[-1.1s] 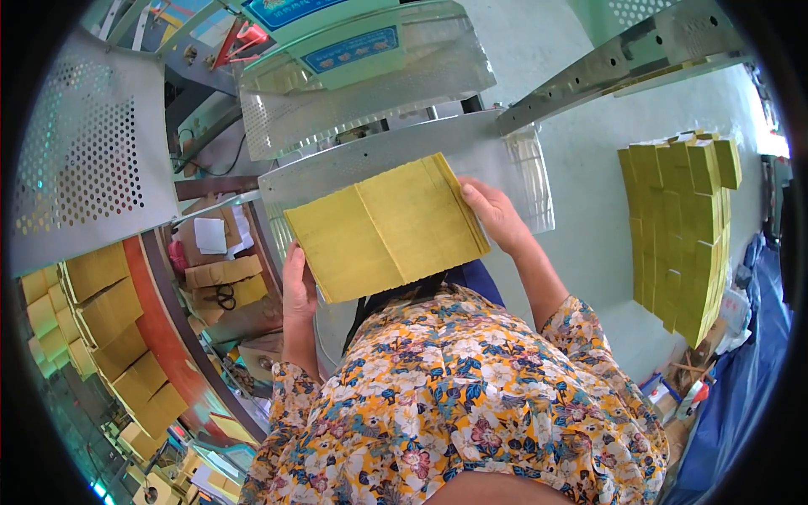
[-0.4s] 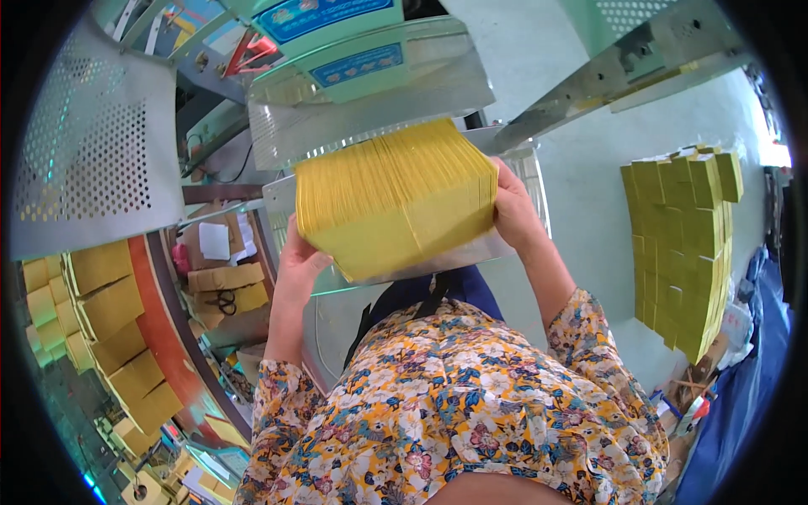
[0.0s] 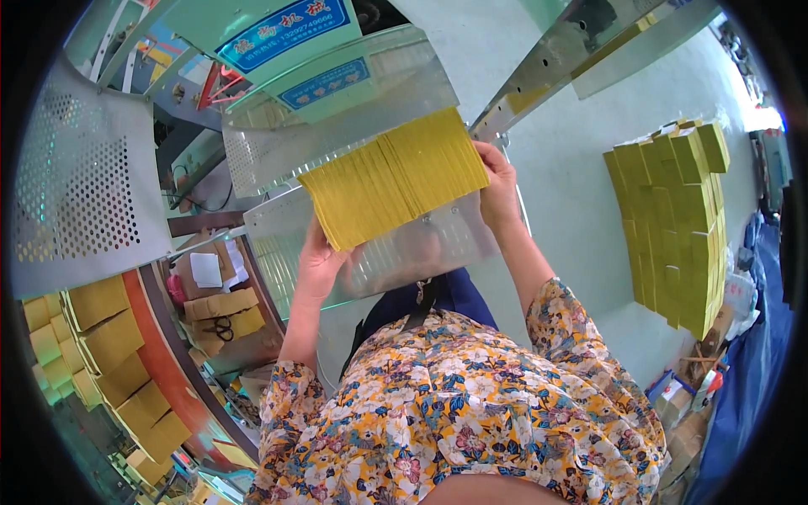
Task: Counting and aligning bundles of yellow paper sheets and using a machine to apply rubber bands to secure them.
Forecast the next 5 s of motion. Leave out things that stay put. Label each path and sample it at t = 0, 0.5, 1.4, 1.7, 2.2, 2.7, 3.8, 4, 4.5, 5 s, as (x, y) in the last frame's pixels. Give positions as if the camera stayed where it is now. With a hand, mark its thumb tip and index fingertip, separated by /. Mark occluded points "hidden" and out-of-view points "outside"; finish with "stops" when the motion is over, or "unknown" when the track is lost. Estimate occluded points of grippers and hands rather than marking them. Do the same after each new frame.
stack of yellow paper sheets: (395, 177) (412, 160) (410, 159) (411, 158) (408, 162) (408, 162) (419, 157) (414, 164) (411, 163) (390, 218)
left hand: (355, 246)/(332, 203) (366, 226)/(344, 188) (372, 218)/(342, 188) (373, 220)/(346, 188) (353, 227)/(336, 193) (354, 227)/(333, 189) (341, 215)/(340, 185) (334, 202)/(333, 182) (339, 209)/(337, 189) (296, 213)/(324, 201)
right hand: (469, 162)/(465, 152) (494, 178)/(497, 150) (356, 232)/(323, 200) (357, 229)/(322, 207) (319, 148)/(313, 142) (326, 150)/(317, 141) (349, 204)/(330, 178) (387, 191)/(364, 170) (503, 161)/(489, 157) (477, 184)/(474, 191)

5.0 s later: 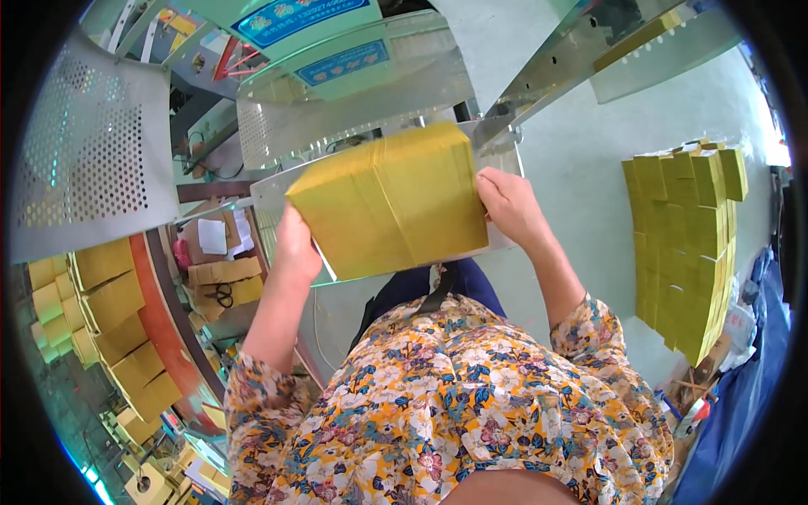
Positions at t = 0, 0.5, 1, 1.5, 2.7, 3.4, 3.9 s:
stack of yellow paper sheets: (391, 202) (399, 201) (395, 202) (391, 202) (397, 124) (400, 126) (406, 122)
left hand: (299, 189)/(328, 179) (307, 195)/(335, 195) (310, 203)/(342, 191) (302, 190)/(338, 180) (334, 127)/(350, 115) (344, 132)/(352, 122) (355, 123)/(371, 117)
right hand: (482, 177)/(479, 184) (474, 179)/(470, 192) (481, 184)/(466, 168) (479, 196)/(468, 175) (475, 109)/(467, 96) (470, 108)/(458, 93) (467, 110)/(454, 96)

